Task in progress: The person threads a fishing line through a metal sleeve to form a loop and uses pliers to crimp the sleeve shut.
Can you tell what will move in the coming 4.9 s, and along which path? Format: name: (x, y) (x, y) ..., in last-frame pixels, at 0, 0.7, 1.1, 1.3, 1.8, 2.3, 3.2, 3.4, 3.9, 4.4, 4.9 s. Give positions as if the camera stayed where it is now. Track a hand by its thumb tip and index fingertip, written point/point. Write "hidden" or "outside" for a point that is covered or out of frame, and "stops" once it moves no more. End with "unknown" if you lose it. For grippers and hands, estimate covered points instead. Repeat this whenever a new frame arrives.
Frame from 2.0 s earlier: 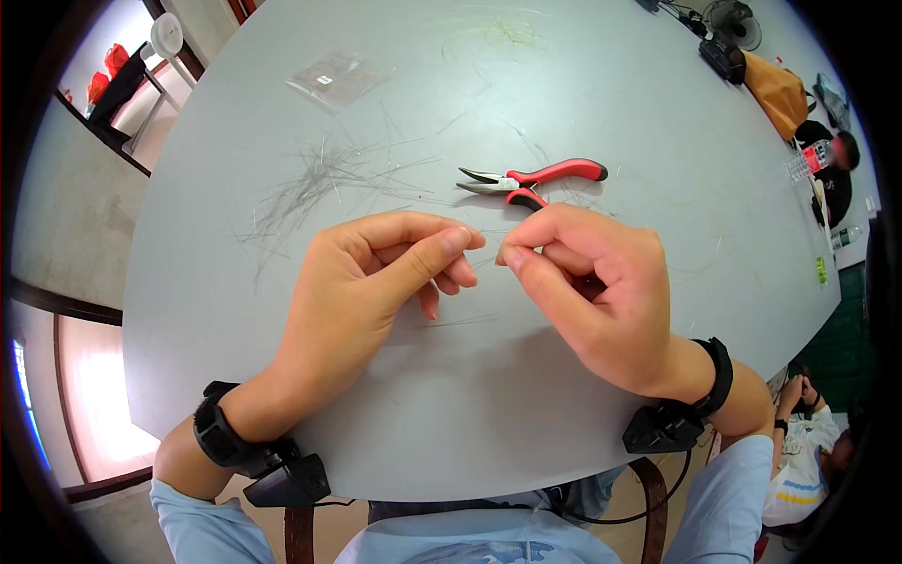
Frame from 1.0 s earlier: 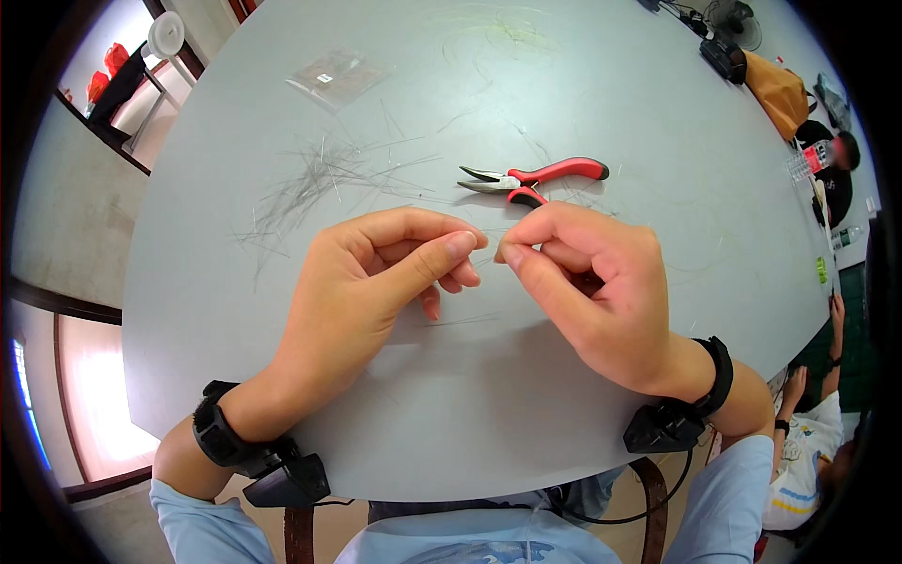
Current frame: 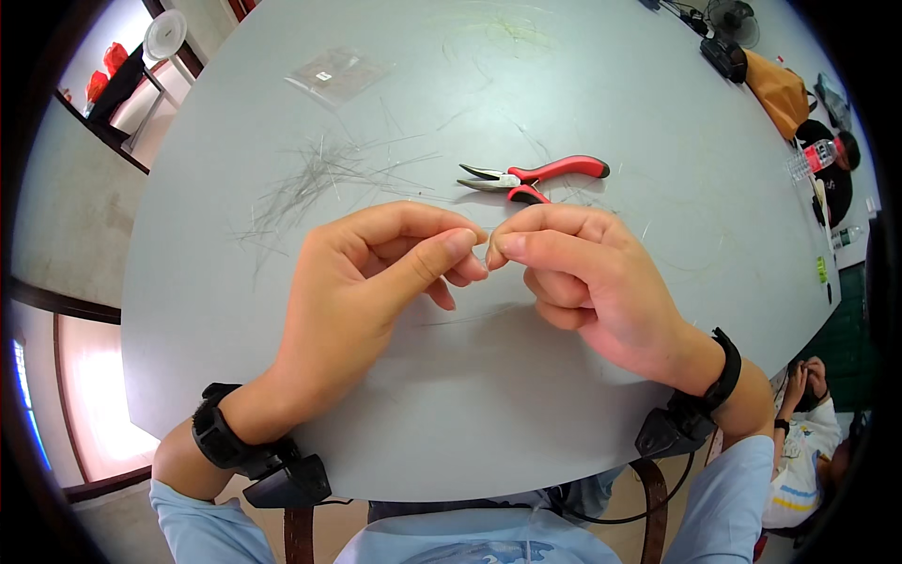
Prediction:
left hand: (462, 235)/(474, 240) (464, 238)/(475, 235) (458, 250)/(471, 236) (450, 248)/(461, 232) (450, 246)/(457, 227) (456, 251)/(462, 233) (446, 242)/(452, 225) (456, 249)/(456, 236) (467, 251)/(466, 243) stops
right hand: (523, 236)/(503, 265) (520, 237)/(496, 261) (518, 241)/(498, 255) (519, 239)/(502, 246) (520, 248)/(506, 261) (515, 246)/(504, 263) (524, 249)/(512, 250) (520, 250)/(509, 247) (523, 250)/(515, 254) stops

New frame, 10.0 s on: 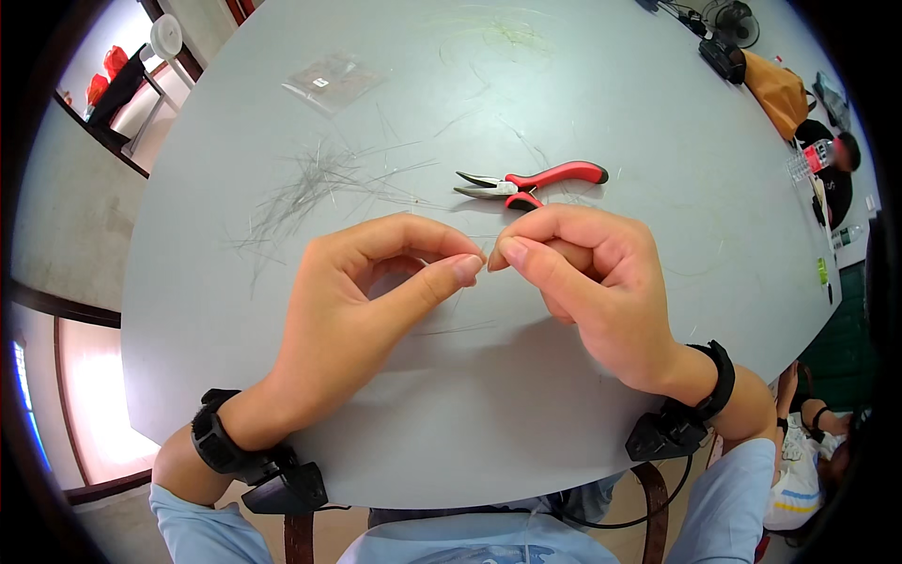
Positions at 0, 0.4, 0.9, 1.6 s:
left hand: (469, 271)/(472, 260) (466, 267)/(472, 262) (461, 281)/(463, 275) (461, 294)/(456, 277)
right hand: (522, 252)/(506, 264) (518, 256)/(507, 267) (521, 268)/(516, 270) (541, 292)/(519, 272)

